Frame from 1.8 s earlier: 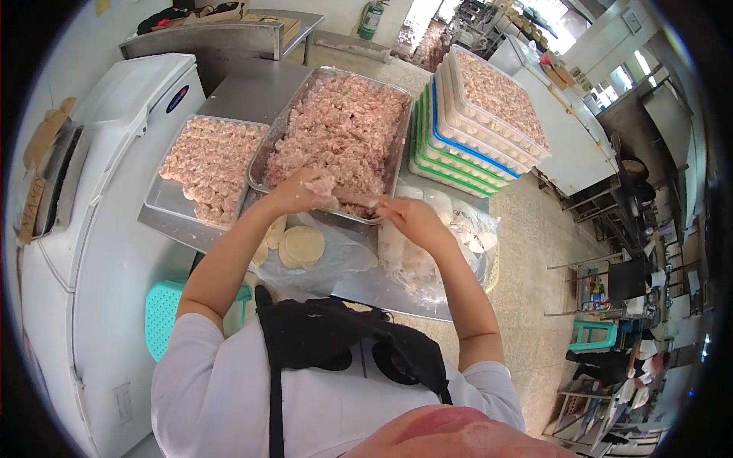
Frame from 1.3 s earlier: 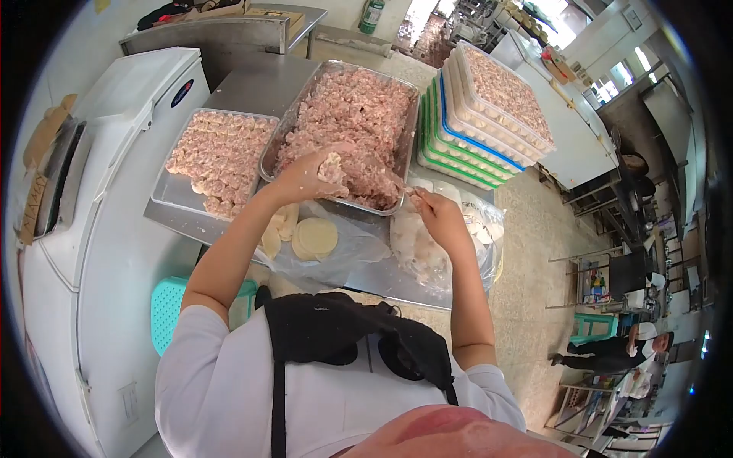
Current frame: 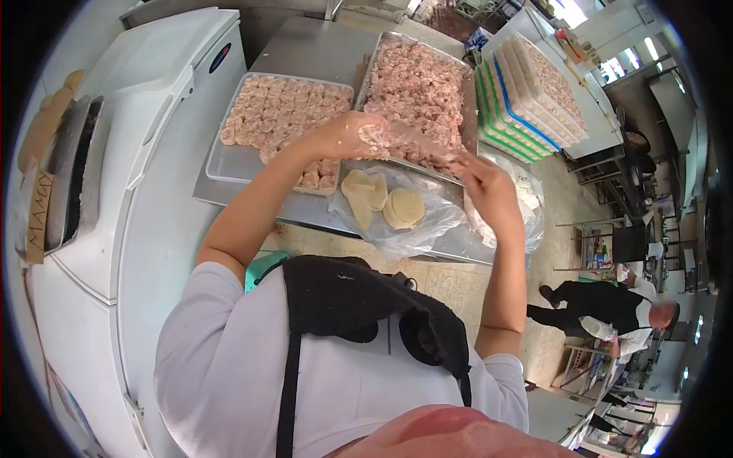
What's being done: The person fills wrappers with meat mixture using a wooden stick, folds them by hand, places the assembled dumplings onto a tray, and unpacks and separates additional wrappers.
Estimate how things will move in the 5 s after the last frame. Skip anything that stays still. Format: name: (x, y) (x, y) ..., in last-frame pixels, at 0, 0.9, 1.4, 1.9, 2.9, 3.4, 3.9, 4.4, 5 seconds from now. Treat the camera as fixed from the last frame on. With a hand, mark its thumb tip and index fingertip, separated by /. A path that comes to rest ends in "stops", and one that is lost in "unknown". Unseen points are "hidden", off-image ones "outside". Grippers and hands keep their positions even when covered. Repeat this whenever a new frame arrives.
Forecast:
wooden spreading stick: (426, 144) (414, 181) (393, 172) (373, 186) (296, 354) (275, 445) outside outside (371, 417)
meat-filled dumpling: (373, 135) (241, 161) (243, 168) hidden hidden hidden hidden hidden hidden
left hand: (385, 160)/(385, 138) (247, 159)/(241, 128) (251, 163)/(253, 130) (262, 166)/(266, 145) (256, 381)/(264, 356) (259, 455)/(261, 447) outside outside (361, 420)/(360, 413)
right hand: (453, 169)/(453, 157) (421, 208)/(417, 201) (402, 195)/(392, 201) (390, 206)/(383, 224) (332, 368)/(327, 359) outside/(302, 451) outside outside (398, 426)/(398, 413)

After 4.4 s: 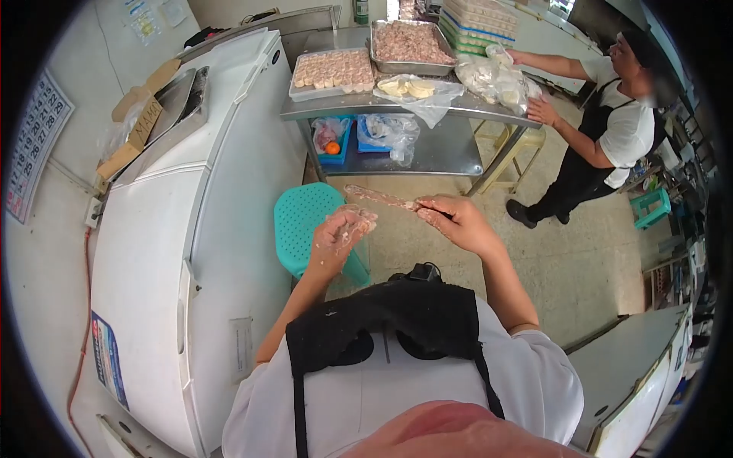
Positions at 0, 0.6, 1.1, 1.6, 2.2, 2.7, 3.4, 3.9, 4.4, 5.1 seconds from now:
wooden spreading stick: (387, 200) (434, 130) (439, 90) (429, 59) (486, 53) (518, 73) (521, 81) (527, 61) (500, 59) (454, 53)
thin plastic wrapper bag: hidden hidden (496, 59) (496, 59) (496, 59) (496, 59) (498, 58) (498, 48) (486, 63) (435, 55)
thick stack of round wrappers: hidden hidden hidden hidden hidden (507, 40) (499, 59) (501, 49) (478, 63) (429, 59)
left hand: (365, 228)/(365, 218) (430, 146)/(427, 142) (403, 96)/(403, 93) (398, 88)/(400, 81) (413, 66)/(414, 63) (484, 43)/(484, 40) (493, 60)/(489, 57) (488, 51)/(488, 47) (477, 47)/(477, 40) (420, 57)/(420, 51)
right hand: (423, 215)/(419, 203) (461, 135)/(456, 130) (461, 96)/(459, 97) (445, 65)/(446, 65) (499, 61)/(500, 62) (517, 83)/(517, 84) (520, 88)/(520, 91) (522, 63)/(516, 68) (489, 64)/(485, 66) (443, 60)/(440, 65)

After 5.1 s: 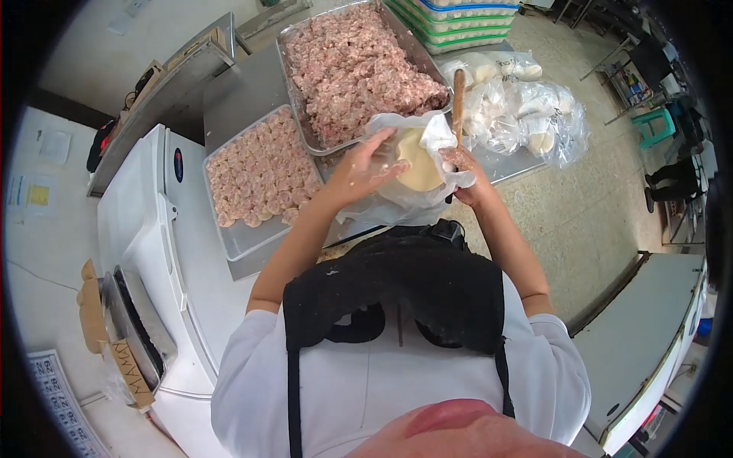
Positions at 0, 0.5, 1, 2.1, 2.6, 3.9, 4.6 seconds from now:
wooden spreading stick: (458, 114) (426, 106) (491, 82) (472, 85) (492, 75) (493, 63) (461, 85)
thin plastic wrapper bag: (426, 147) (428, 159) (472, 118) (476, 125) (496, 113) stops
thick stack of round wrappers: (418, 161) (406, 165) (449, 142) (397, 160) (407, 159) (394, 175) (377, 140)
left hand: (399, 164)/(392, 134) (406, 166)/(395, 143) (435, 143)/(426, 116) (398, 158)/(374, 138) (404, 155)/(390, 134) (388, 173)/(371, 150) (361, 138)/(339, 121)
right hand: (442, 147)/(435, 148) (434, 137)/(438, 139) (475, 102)/(465, 109) (484, 114)/(485, 115) (515, 91)/(516, 90) (514, 72)/(508, 59) (415, 116)/(404, 73)

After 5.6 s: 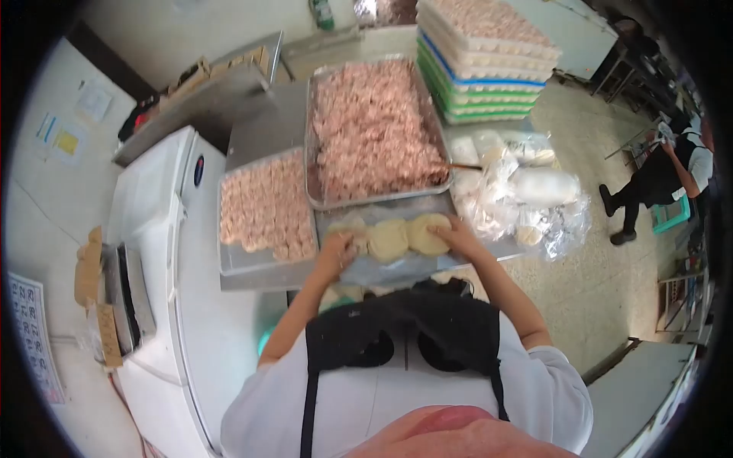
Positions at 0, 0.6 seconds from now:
thick stack of round wrappers: (429, 234) (385, 230)
right hand: (431, 228)/(435, 216) (388, 229)/(391, 211)

